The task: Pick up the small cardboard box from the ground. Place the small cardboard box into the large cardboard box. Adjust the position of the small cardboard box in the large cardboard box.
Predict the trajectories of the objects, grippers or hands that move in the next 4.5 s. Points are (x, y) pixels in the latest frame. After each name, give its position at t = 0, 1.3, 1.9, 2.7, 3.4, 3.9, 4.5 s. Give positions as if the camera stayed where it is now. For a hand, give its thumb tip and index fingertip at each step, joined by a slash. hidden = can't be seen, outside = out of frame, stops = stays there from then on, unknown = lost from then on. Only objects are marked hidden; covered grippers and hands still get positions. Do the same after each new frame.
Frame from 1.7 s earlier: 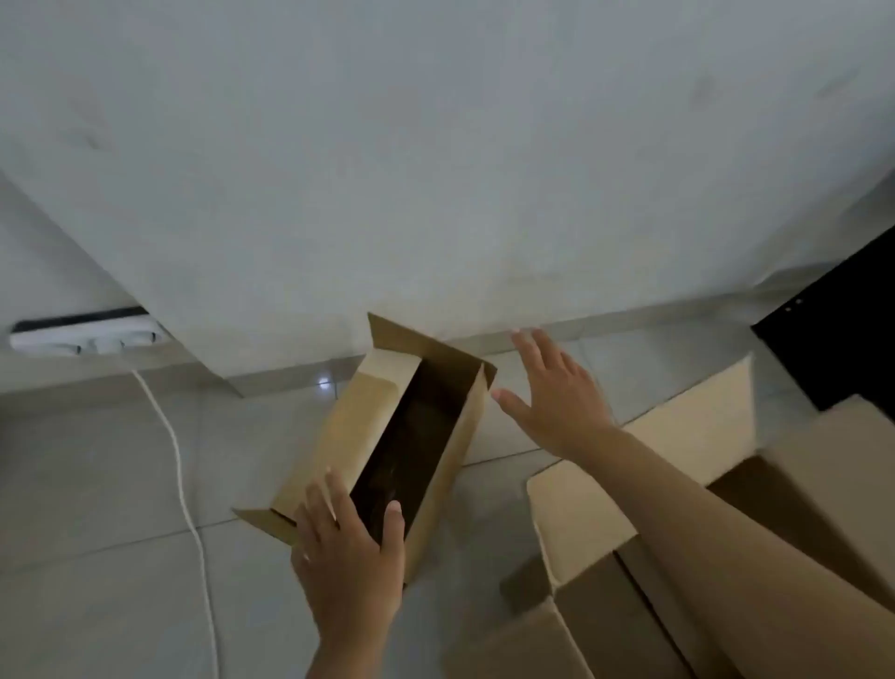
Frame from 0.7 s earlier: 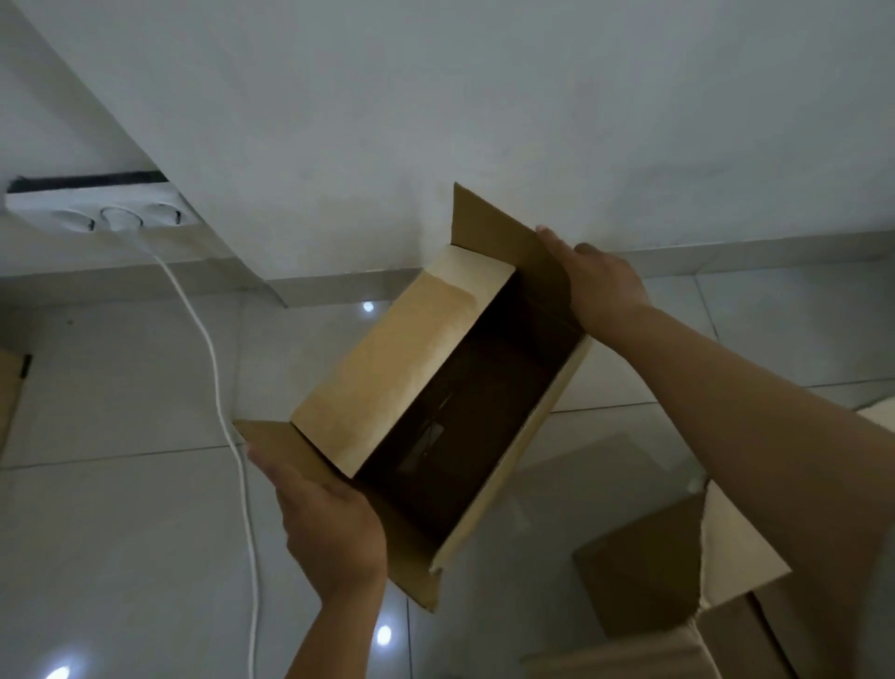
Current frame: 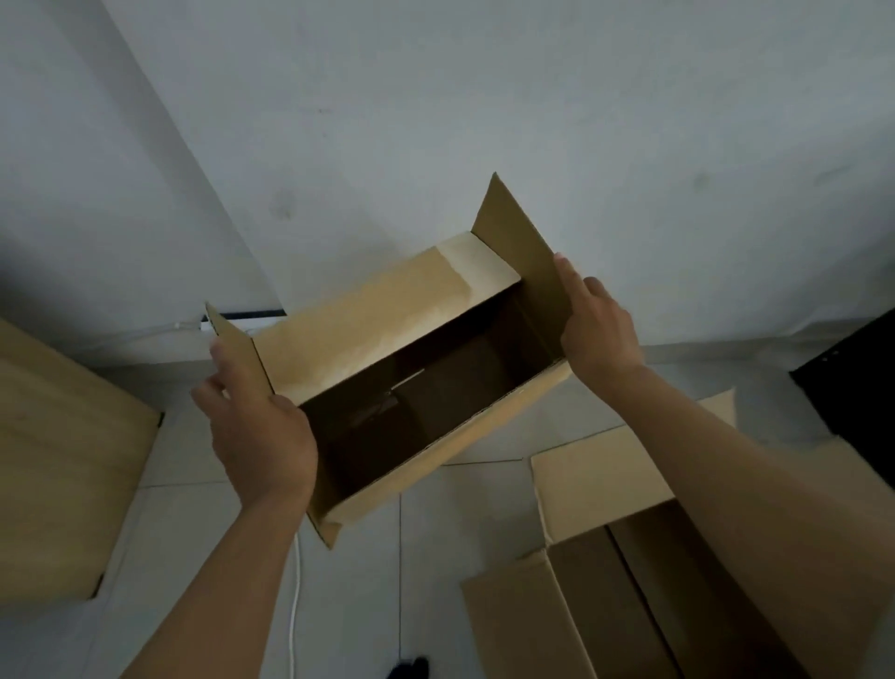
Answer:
small cardboard box: (406, 371) outside outside (764, 678) (734, 659) (738, 656) (738, 668)
left hand: (268, 393)/(217, 335) outside/(729, 666) outside/(719, 636) outside/(622, 632) outside outside/(699, 648) (701, 642)/(672, 617)
right hand: (577, 323)/(562, 250) outside outside outside (890, 668)/(872, 627) (820, 677)/(791, 639) outside

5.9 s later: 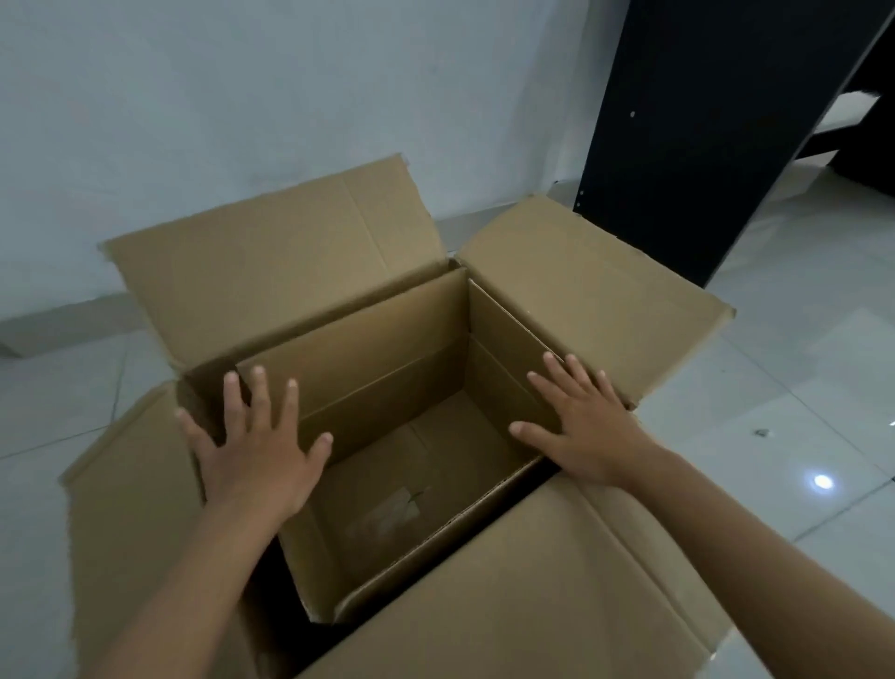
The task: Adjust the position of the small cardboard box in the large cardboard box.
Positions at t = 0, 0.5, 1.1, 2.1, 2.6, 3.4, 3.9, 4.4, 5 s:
small cardboard box: (399, 448) (391, 465) (408, 447) (403, 445) (408, 441) (475, 348) (496, 278) (517, 237) (510, 253)
large cardboard box: (385, 455) (385, 455) (385, 455) (385, 455) (393, 446) (452, 367) (477, 310) (497, 272) (489, 284)
left hand: (332, 424)/(287, 364) (299, 450)/(239, 403) (330, 396)/(297, 344) (274, 452)/(221, 410) (244, 487)/(189, 474) (358, 366)/(301, 351) (405, 288)/(355, 281) (430, 242)/(386, 234) (408, 203)/(372, 192)
right hand: (512, 416)/(526, 362) (538, 430)/(541, 360) (554, 435)/(543, 365) (541, 438)/(536, 372) (510, 459)/(517, 390) (558, 369)/(563, 324) (570, 287)/(577, 267) (573, 239)/(585, 226) (604, 224)/(658, 205)

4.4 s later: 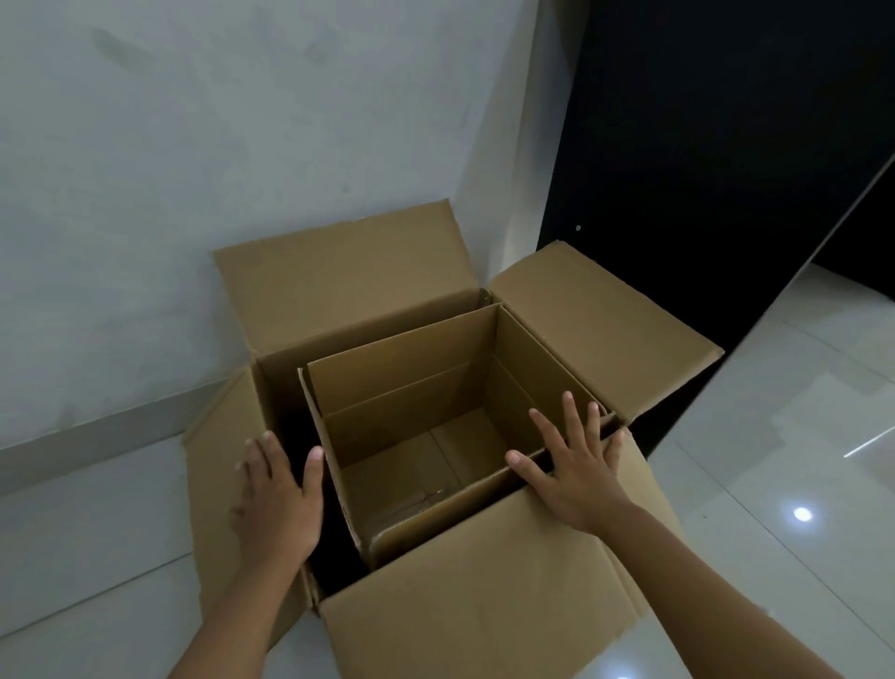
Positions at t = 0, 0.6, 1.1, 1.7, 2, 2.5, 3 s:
small cardboard box: (441, 428) (436, 432) (434, 411) (457, 391) (463, 381) (463, 373) (486, 336)
large cardboard box: (427, 440) (419, 440) (419, 417) (444, 399) (447, 395) (448, 385) (475, 347)
left hand: (318, 450)/(264, 427) (301, 371)/(256, 353) (290, 331)/(256, 318) (329, 332)/(287, 317) (363, 392)/(316, 368) (384, 399)/(341, 373) (422, 353)/(395, 335)
right hand: (509, 458)/(528, 402) (552, 394)/(615, 367) (546, 388)/(611, 357) (580, 354)/(613, 342) (538, 385)/(566, 358) (517, 403)/(528, 365) (540, 352)/(545, 325)

